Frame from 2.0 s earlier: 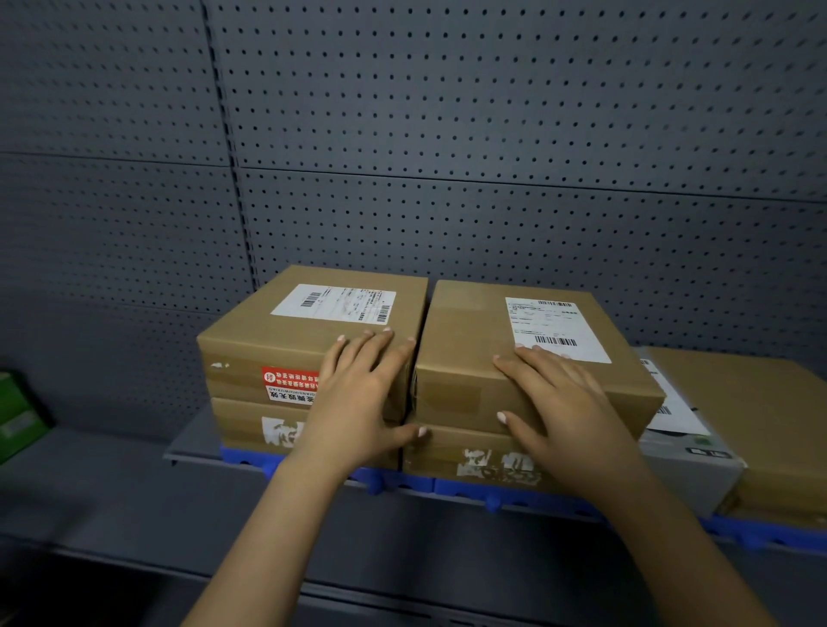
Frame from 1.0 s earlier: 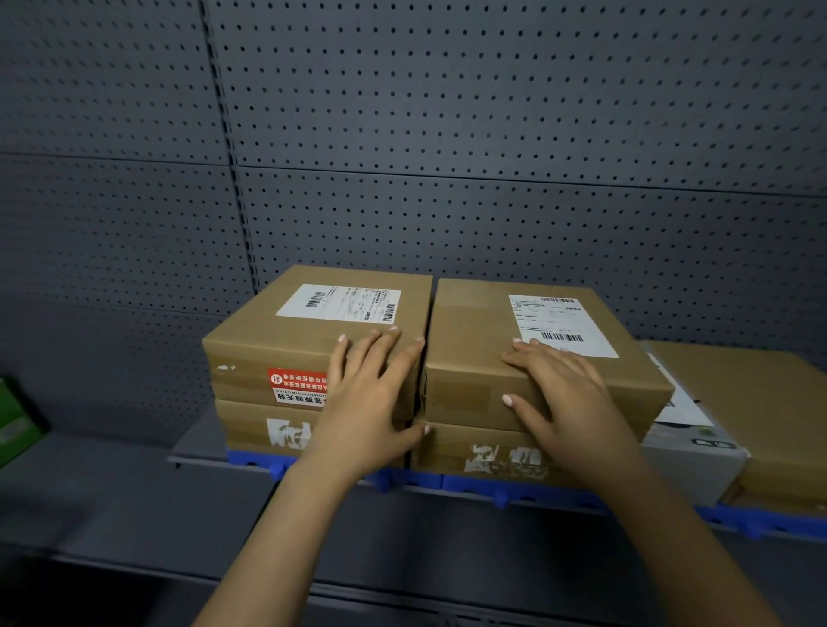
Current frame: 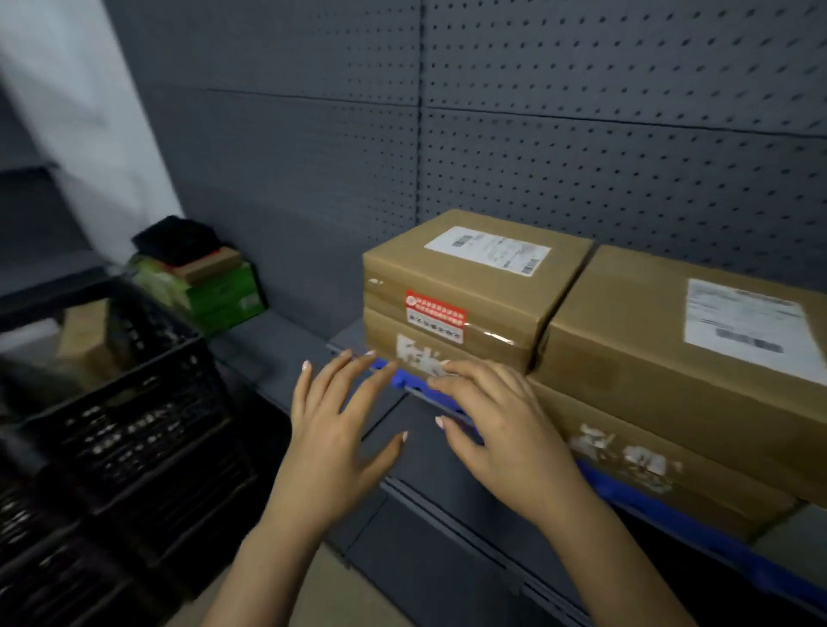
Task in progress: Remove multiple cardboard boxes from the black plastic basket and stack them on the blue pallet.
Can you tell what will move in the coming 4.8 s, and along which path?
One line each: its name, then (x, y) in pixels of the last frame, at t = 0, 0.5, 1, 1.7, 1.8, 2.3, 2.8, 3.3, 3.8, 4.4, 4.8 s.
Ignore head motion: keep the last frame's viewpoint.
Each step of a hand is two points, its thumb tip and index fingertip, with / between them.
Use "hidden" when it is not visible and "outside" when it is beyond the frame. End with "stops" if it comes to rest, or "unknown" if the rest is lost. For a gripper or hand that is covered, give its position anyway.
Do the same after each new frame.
flat brown cardboard box with label and red sticker: (88, 340) (88, 340) (88, 340) (88, 340) (86, 342) (95, 353) (94, 312) (131, 249) (245, 166) (810, 295) outside
left hand: (407, 431)/(397, 368) (68, 468)/(42, 407) outside (58, 324)/(32, 306) (75, 327)/(46, 312) (99, 341)/(38, 333) (60, 319)/(27, 271) (21, 303)/(12, 239) (110, 254)/(74, 172) (520, 450)/(601, 319) outside
right hand: (443, 419)/(432, 383) (116, 437)/(94, 402) outside (85, 315)/(67, 304) (96, 321)/(78, 312) (116, 318)/(85, 300) (84, 286)/(33, 249) (78, 275)/(44, 231) (162, 238)/(115, 165) (705, 547)/outside outside

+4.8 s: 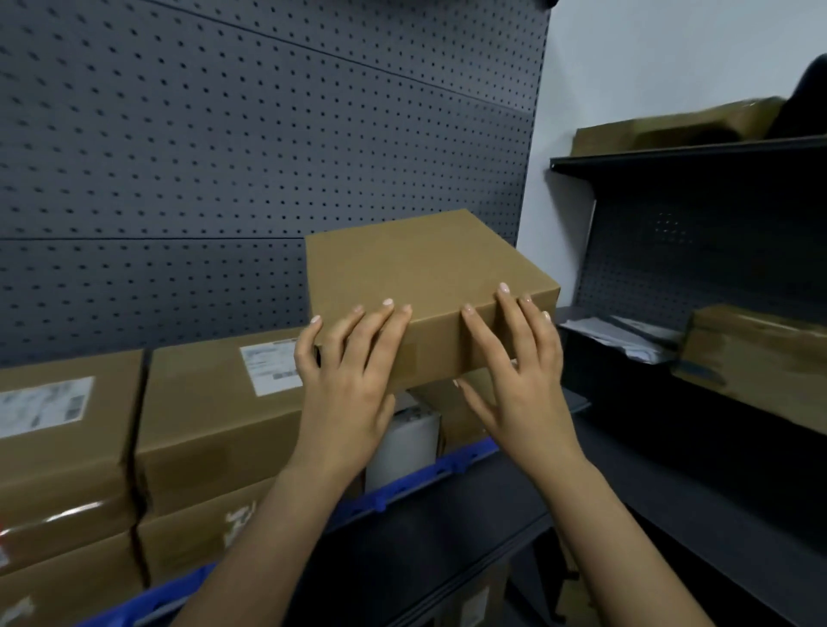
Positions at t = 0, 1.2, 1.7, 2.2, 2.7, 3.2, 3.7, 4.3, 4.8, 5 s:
flat brown cardboard box with label and red sticker: (426, 290) (442, 272) (431, 267) (436, 289) (443, 296) (475, 309) (487, 300) (478, 285) (451, 289) (441, 302)
left hand: (381, 402)/(397, 309) (451, 324)/(473, 268) (458, 315)/(469, 242) (452, 317)/(469, 248) (458, 322)/(469, 261) (468, 325)/(472, 270) (514, 335)/(499, 293) (505, 365)/(496, 300) (468, 373)/(475, 293) (453, 388)/(463, 303)
right hand: (462, 371)/(473, 303) (488, 320)/(497, 266) (475, 319)/(505, 269) (468, 342)/(500, 290) (468, 343)/(506, 282) (487, 310)/(532, 242) (511, 284)/(545, 243) (536, 276)/(570, 254) (514, 297)/(527, 258) (496, 342)/(505, 278)

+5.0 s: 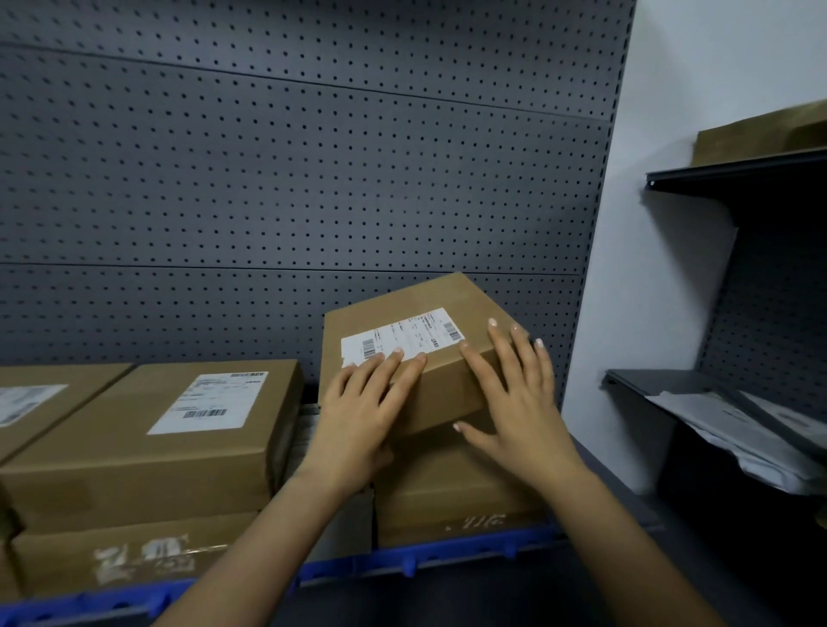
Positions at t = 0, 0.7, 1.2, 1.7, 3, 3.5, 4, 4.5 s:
flat brown cardboard box with label and red sticker: (424, 353) (397, 404) (390, 414) (390, 415) (386, 419) (387, 419) (409, 422) (436, 418)
left hand: (383, 470)/(409, 362) (338, 491)/(388, 403) (328, 498)/(384, 411) (337, 507)/(365, 425) (283, 500)/(279, 423) (283, 502)/(282, 424) (337, 499)/(338, 428) (386, 487)/(402, 422)
right hand: (455, 420)/(467, 335) (421, 491)/(414, 406) (407, 498)/(402, 408) (402, 506)/(402, 419) (359, 491)/(364, 424) (363, 500)/(361, 423) (390, 500)/(402, 427) (412, 493)/(436, 431)

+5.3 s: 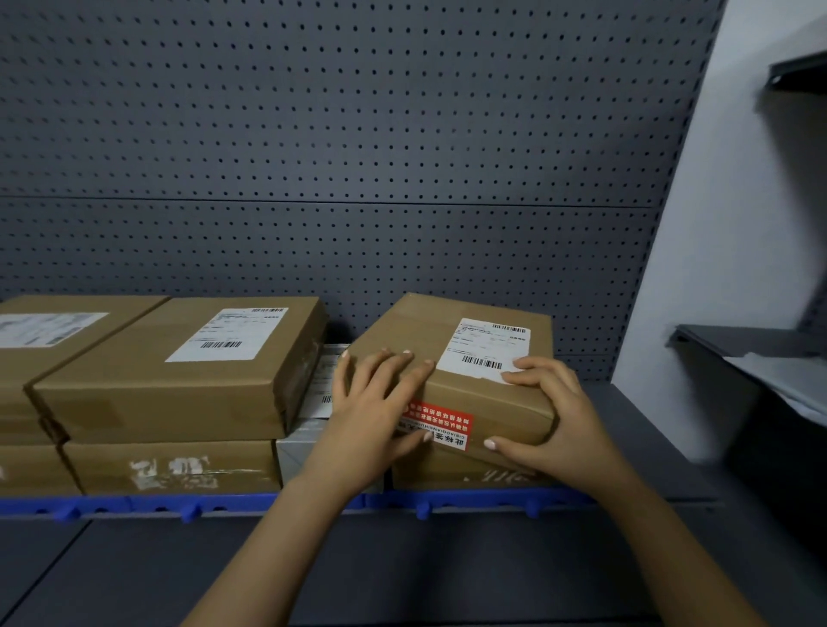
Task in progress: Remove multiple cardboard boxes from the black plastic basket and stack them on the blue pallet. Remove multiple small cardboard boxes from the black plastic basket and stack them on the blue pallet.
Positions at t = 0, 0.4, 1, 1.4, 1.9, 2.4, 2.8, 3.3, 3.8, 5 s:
flat brown cardboard box with label and red sticker: (455, 375) (421, 365) (409, 362) (401, 362) (398, 364) (396, 364) (393, 362) (366, 365) stops
left hand: (431, 431)/(426, 359) (399, 428)/(394, 361) (341, 425)/(327, 350) (294, 446)/(279, 356) (294, 444)/(279, 357) (292, 441)/(285, 358) (289, 437)/(281, 354) (249, 483)/(230, 401) outside unknown
right hand: (489, 445)/(502, 376) (465, 431)/(469, 365) (423, 432)/(415, 358) (383, 420)/(376, 353) (377, 418)/(372, 357) (377, 415)/(372, 355) (374, 414)/(367, 353) (313, 452)/(299, 398) outside unknown

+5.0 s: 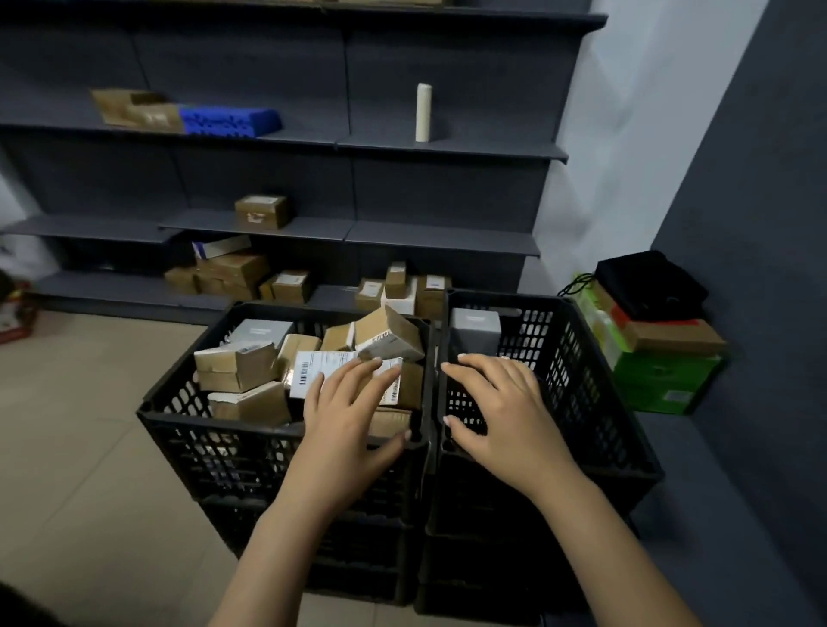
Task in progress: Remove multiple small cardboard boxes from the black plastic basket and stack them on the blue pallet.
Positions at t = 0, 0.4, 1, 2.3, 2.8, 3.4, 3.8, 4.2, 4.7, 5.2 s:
narrow gray box with shipping label: (476, 335) (476, 335) (476, 335) (512, 316) (656, 323) hidden hidden hidden hidden hidden
left hand: (410, 431)/(402, 365) (437, 322)/(438, 283) (479, 315)/(480, 284) (482, 338)/(504, 293) (575, 365)/(625, 302) unknown
right hand: (447, 417)/(444, 366) (458, 326)/(461, 294) (497, 325)/(493, 297) (512, 346)/(522, 301) (615, 402)/(662, 331) unknown

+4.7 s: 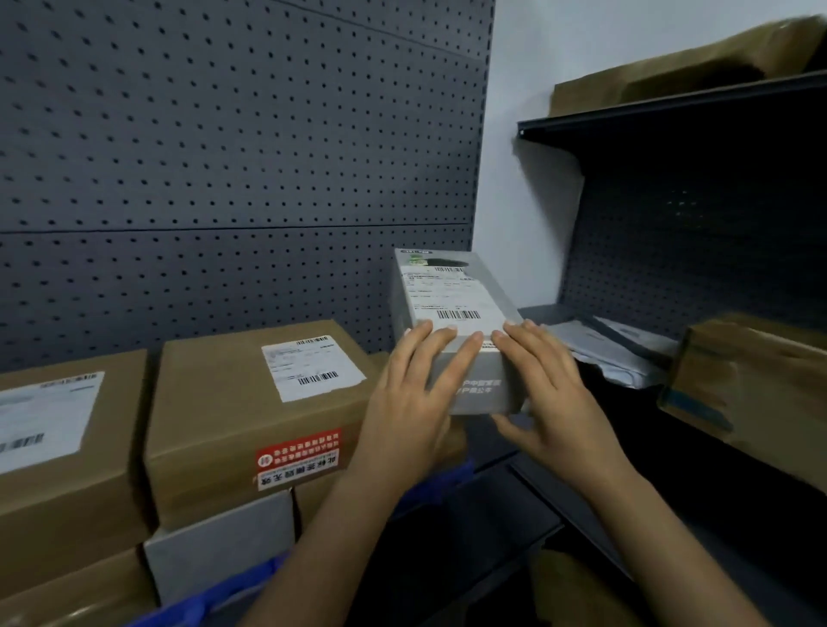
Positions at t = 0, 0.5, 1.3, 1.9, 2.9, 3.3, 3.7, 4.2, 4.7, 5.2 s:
narrow gray box with shipping label: (459, 327) (452, 358) (441, 366) (439, 365) (439, 382) hidden hidden hidden hidden hidden
left hand: (439, 405)/(468, 333) (436, 430)/(406, 360) (411, 427)/(396, 369) (400, 429)/(391, 373) (268, 565)/(246, 485) outside unknown
right hand: (495, 416)/(496, 334) (481, 422)/(464, 356) (441, 425)/(437, 358) (434, 424)/(432, 357) (323, 544)/(311, 450) outside unknown

